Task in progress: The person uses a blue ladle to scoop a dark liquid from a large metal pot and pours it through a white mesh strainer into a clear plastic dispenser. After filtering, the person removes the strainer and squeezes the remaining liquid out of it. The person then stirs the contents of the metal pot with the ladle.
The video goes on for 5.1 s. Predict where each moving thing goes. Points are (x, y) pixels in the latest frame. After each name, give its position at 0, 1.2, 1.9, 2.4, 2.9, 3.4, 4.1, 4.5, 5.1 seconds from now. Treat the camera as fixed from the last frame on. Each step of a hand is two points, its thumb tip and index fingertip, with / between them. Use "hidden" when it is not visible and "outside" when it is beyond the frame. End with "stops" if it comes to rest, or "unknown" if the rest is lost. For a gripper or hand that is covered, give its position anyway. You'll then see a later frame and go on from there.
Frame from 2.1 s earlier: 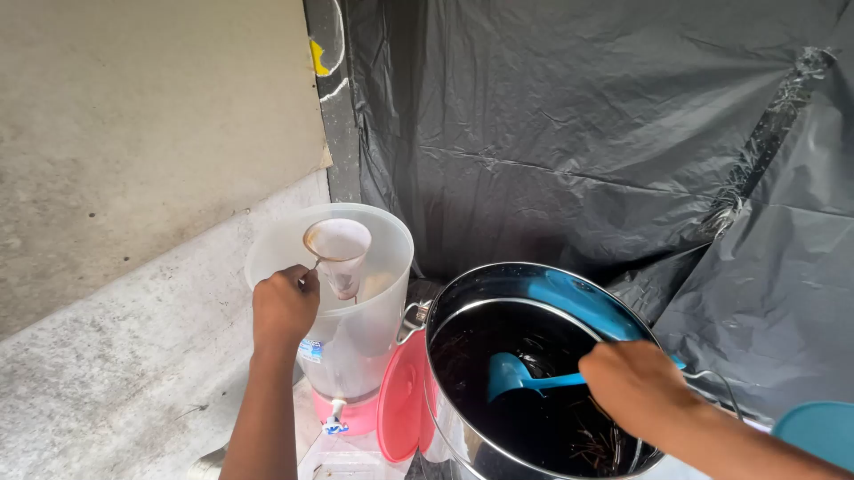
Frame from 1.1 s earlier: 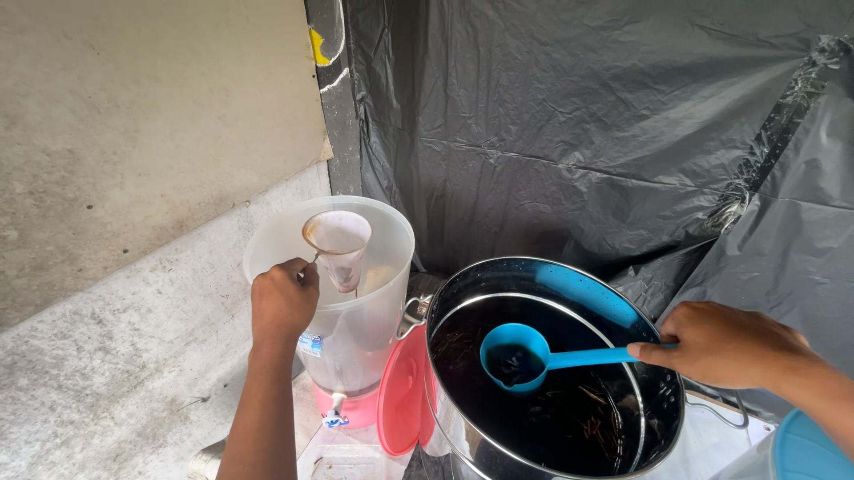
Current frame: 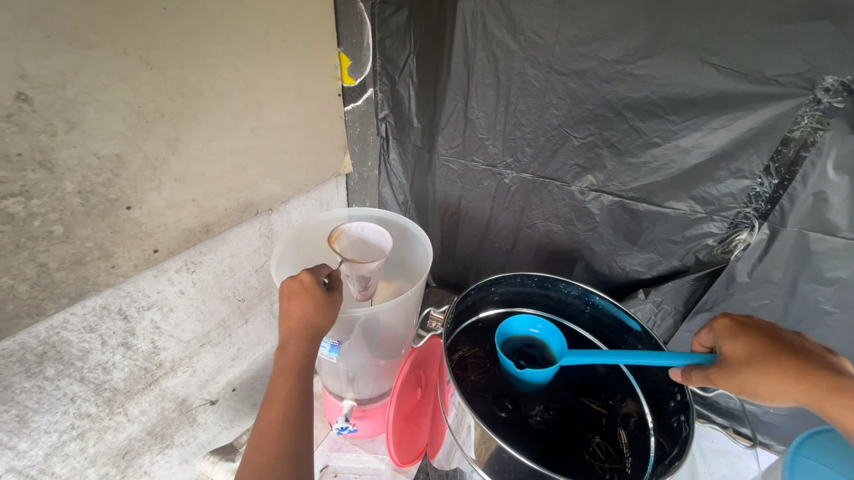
blue plastic ladle: (560, 356) (539, 286) (438, 201) (414, 202) (408, 204) stops
left hand: (331, 276)/(331, 291) (330, 277)/(327, 296) (339, 274)/(341, 279) stops
right hand: (673, 373)/(712, 386) (661, 314)/(704, 341) (512, 228)/(531, 223) (482, 225)/(499, 227) (477, 227)/(495, 227) stops

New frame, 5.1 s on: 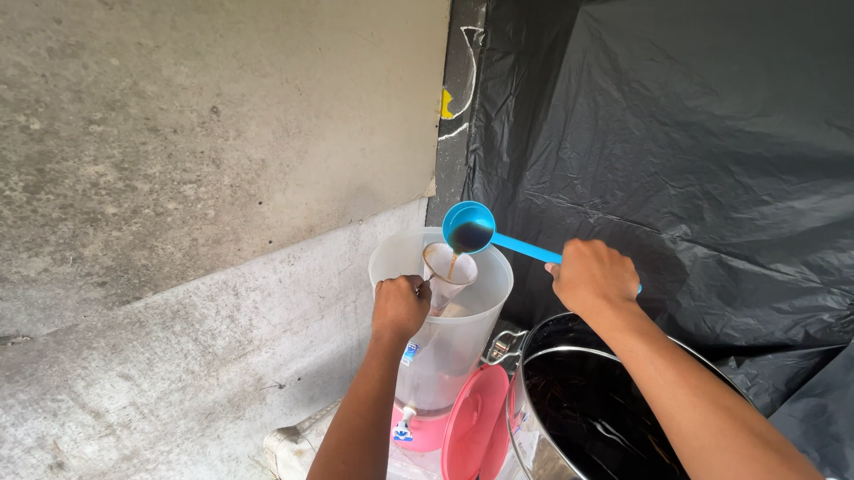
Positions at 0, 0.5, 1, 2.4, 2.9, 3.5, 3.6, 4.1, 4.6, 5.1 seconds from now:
right hand: (559, 268)/(577, 264) (556, 269)/(574, 263) (555, 269)/(571, 264) (555, 271)/(566, 258) (553, 272)/(564, 256) (552, 272)/(561, 253) (552, 272)/(561, 253) (553, 273)/(560, 254) (555, 274)/(560, 256) (554, 277)/(557, 263)

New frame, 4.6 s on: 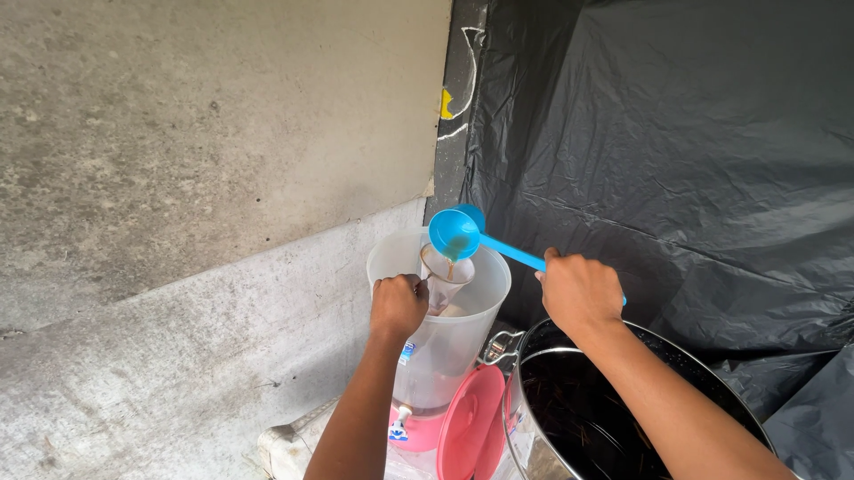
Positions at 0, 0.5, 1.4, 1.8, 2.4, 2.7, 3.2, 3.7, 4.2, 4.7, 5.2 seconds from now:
blue plastic ladle: (479, 239) (478, 239) (473, 240) (474, 235) (487, 232) (510, 214) (498, 253) (493, 260) (487, 261) (485, 264) (468, 279)
white mesh strainer with wire handle: (444, 275) (445, 273) (442, 272) (442, 268) (435, 259) (433, 248) (417, 226) (428, 230) (423, 237) (420, 243) (404, 236)
left hand: (418, 290)/(420, 294) (419, 287)/(420, 292) (415, 284)/(417, 288) (415, 284)/(416, 289) (407, 277)/(409, 282) (403, 268)/(405, 273) (383, 250)/(391, 257) (392, 253)/(400, 262) (389, 261)/(396, 269) (391, 267)/(397, 274) (383, 263)/(385, 271)
right hand: (550, 277)/(555, 258) (549, 279)/(552, 266) (544, 288)/(546, 275) (544, 293)/(547, 277) (541, 299)/(549, 303) (560, 283)/(563, 289) (556, 303)/(561, 306) (549, 304)/(550, 322) (538, 300)/(545, 318) (531, 301)/(540, 322) (512, 310)/(515, 313)

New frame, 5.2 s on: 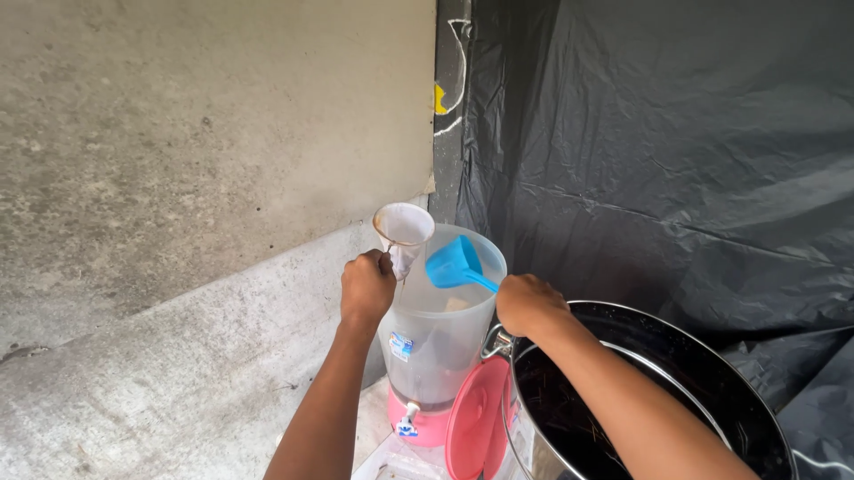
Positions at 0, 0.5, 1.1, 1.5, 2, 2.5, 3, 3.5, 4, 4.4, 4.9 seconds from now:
blue plastic ladle: (468, 273) (452, 285) (423, 289) (426, 298) (428, 299) (459, 265) (464, 283) (446, 287) (448, 285) (453, 282) (456, 280)
white mesh strainer with wire handle: (403, 235) (396, 244) (389, 252) (390, 253) (394, 250) (391, 227) (401, 210) (401, 218) (402, 224) (392, 210) (383, 219)
left hand: (383, 262)/(386, 271) (377, 270)/(380, 277) (374, 279)/(376, 281) (378, 279)/(381, 281) (379, 273)/(383, 276) (369, 256)/(379, 258) (373, 244)/(385, 246) (373, 251)/(385, 252) (375, 254)/(386, 258) (365, 244)/(376, 246) (354, 252)/(366, 254)
right hand: (513, 301)/(518, 304) (481, 298)/(488, 308) (457, 296)/(465, 301) (464, 305)/(463, 315) (467, 300)/(463, 306) (498, 278)/(493, 284) (499, 283)/(498, 290) (481, 283)/(478, 292) (484, 282)/(484, 288) (491, 283)/(486, 290) (498, 282)/(494, 289)

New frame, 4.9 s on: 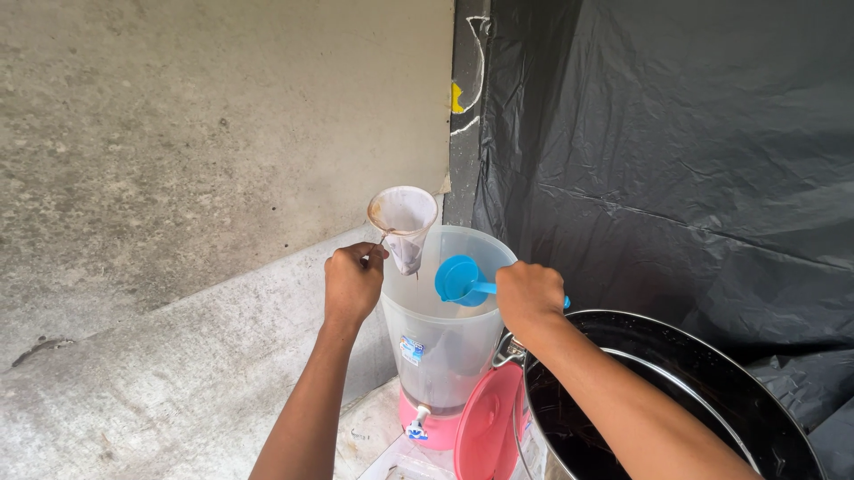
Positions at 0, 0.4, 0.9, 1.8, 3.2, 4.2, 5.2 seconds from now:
blue plastic ladle: (476, 285) (477, 285) (477, 279) (478, 274) (486, 245) (496, 249) (477, 274)
white mesh strainer with wire handle: (403, 223) (404, 223) (407, 223) (407, 228) (412, 213) (415, 175) (425, 256)
left hand: (374, 255)/(386, 258) (375, 254)/(388, 257) (378, 256)/(390, 259) (379, 262)/(391, 264) (384, 253)/(397, 257) (384, 213)/(398, 217) (398, 279)/(409, 285)
right hand: (520, 289)/(516, 296) (528, 292)/(523, 298) (529, 290)/(525, 295) (532, 288)/(533, 292) (545, 289)/(550, 277) (556, 304)/(562, 287) (543, 315)/(544, 314)

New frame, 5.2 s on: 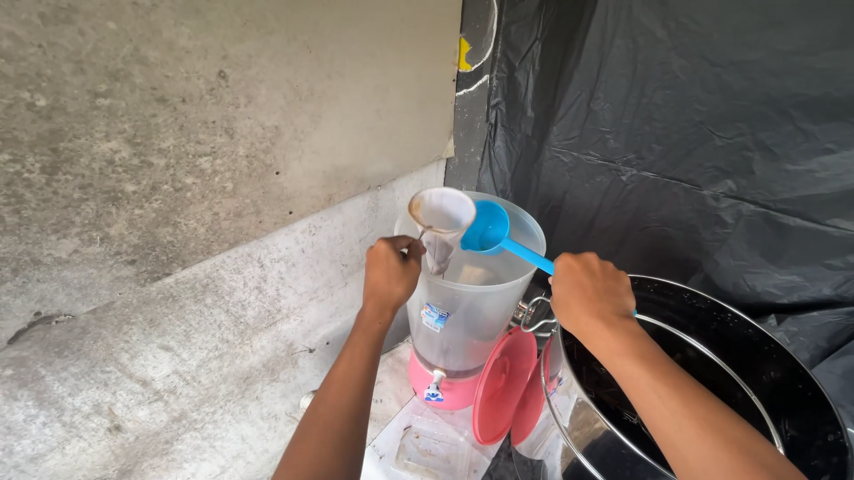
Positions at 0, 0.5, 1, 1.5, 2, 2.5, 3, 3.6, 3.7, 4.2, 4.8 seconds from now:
blue plastic ladle: (504, 241) (504, 247) (492, 246) (487, 249) (469, 289) (501, 293) (497, 290) (491, 286) stops
white mesh strainer with wire handle: (440, 223) (440, 207) (433, 215) (440, 179) (437, 207) (440, 188) (439, 191) (429, 158) (422, 192) (408, 351) (410, 404)
left hand: (413, 247)/(424, 252) (411, 233)/(422, 240) (405, 248)/(416, 252) (407, 214)/(418, 220) (409, 244)/(420, 250) (407, 226)/(419, 233) (407, 233)/(419, 239) (385, 219)/(381, 256) (375, 252)/(373, 290) (355, 407)/(371, 413) (370, 446)/(382, 455)
right hand: (566, 281)/(564, 281) (558, 288)/(563, 285) (544, 303)/(544, 292) (541, 258)/(544, 256) (496, 280)/(505, 271) (504, 257)/(510, 258) (475, 225)/(465, 240) (472, 259)/(459, 287) (471, 328)/(461, 344) (433, 444)/(463, 416) (432, 463)/(448, 449)

